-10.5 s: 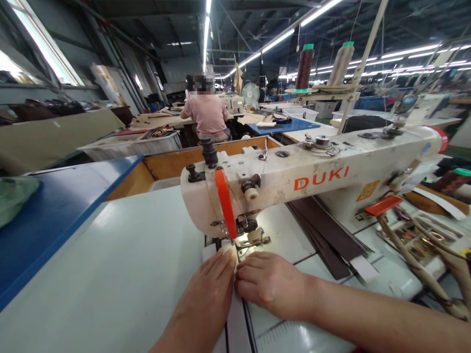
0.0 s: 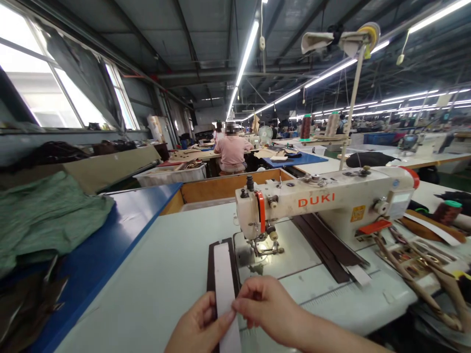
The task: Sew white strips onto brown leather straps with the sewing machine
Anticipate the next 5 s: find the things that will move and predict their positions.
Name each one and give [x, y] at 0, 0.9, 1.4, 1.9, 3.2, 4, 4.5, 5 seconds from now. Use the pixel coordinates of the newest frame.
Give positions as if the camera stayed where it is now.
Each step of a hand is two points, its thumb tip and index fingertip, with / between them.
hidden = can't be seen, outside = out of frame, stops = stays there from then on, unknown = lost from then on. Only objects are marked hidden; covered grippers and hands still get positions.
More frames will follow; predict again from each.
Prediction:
brown leather strap: [213, 284] [232, 285] [229, 292] [250, 305] [260, 293] [260, 294] [260, 319] [262, 330]
white strip: [225, 297] [224, 293] [221, 293] [241, 318] [256, 293] [256, 292] [254, 308] [253, 317]
left hand: [234, 311]/[237, 300] [213, 267]/[225, 252] [213, 272]/[226, 253] [229, 311]/[244, 284] [239, 294]/[258, 266] [238, 293]/[260, 266] [238, 286]/[255, 274] [241, 285]/[255, 274]
right hand: [226, 308]/[238, 314] [237, 315]/[231, 290] [230, 286]/[232, 285] [244, 344]/[247, 322] unknown

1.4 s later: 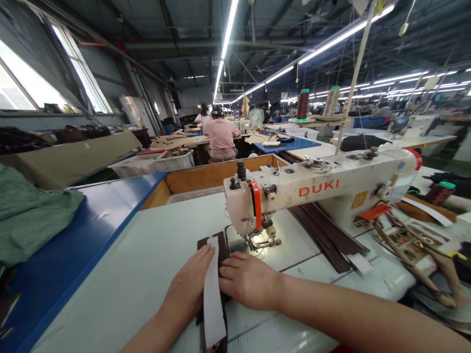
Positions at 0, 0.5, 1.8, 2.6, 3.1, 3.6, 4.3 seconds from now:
brown leather strap: [221, 294] [246, 308] [256, 294] [257, 294] [258, 321] [260, 334] [267, 303]
white strip: [213, 294] [235, 323] [251, 294] [252, 294] [249, 310] [250, 320] [258, 297]
left hand: [203, 272]/[216, 250] [221, 316]/[238, 285] [233, 297]/[253, 264] [231, 295]/[255, 264] [231, 287]/[249, 271] [235, 286]/[249, 272] [245, 265]/[255, 254]
right hand: [221, 289]/[224, 287] outside/[243, 328] unknown

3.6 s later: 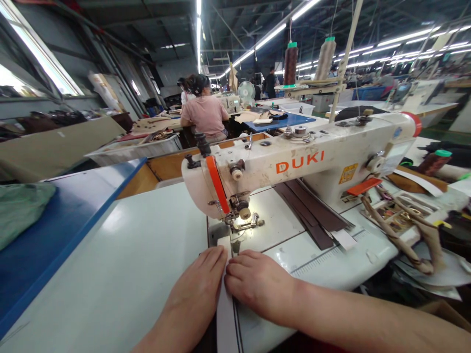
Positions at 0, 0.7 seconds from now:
brown leather strap: [235, 316] [243, 286]
white strip: [225, 304] [235, 281]
left hand: [210, 272]/[228, 256] [221, 251]/[234, 238]
right hand: [227, 289]/[232, 288] [232, 266]/[240, 266]

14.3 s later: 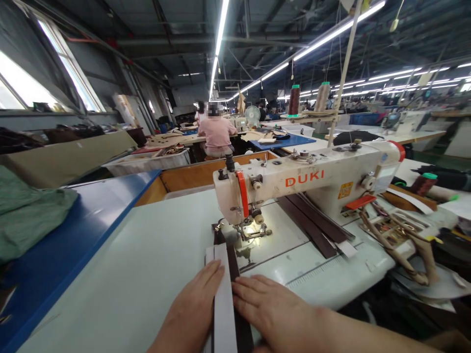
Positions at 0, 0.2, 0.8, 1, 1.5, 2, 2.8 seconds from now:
brown leather strap: [237, 299] [237, 296] [246, 288] [246, 285] [246, 279] [248, 286] [247, 272]
white strip: [209, 257] [210, 255] [221, 260] [221, 258] [221, 256] [222, 266] [221, 253]
white strip: [224, 302] [224, 299] [239, 302] [239, 299] [239, 291] [243, 300] [240, 285]
left hand: [211, 291]/[226, 271] [208, 291]/[226, 269] [224, 295]/[243, 267] [225, 291]/[241, 269] [225, 289]/[243, 263] [226, 302]/[245, 274] [226, 285]/[246, 258]
right hand: outside/[229, 303] [237, 320]/[231, 300] [243, 317]/[240, 291] [240, 311]/[239, 286] [241, 308]/[238, 283] [249, 318]/[242, 296] [244, 306]/[246, 300]

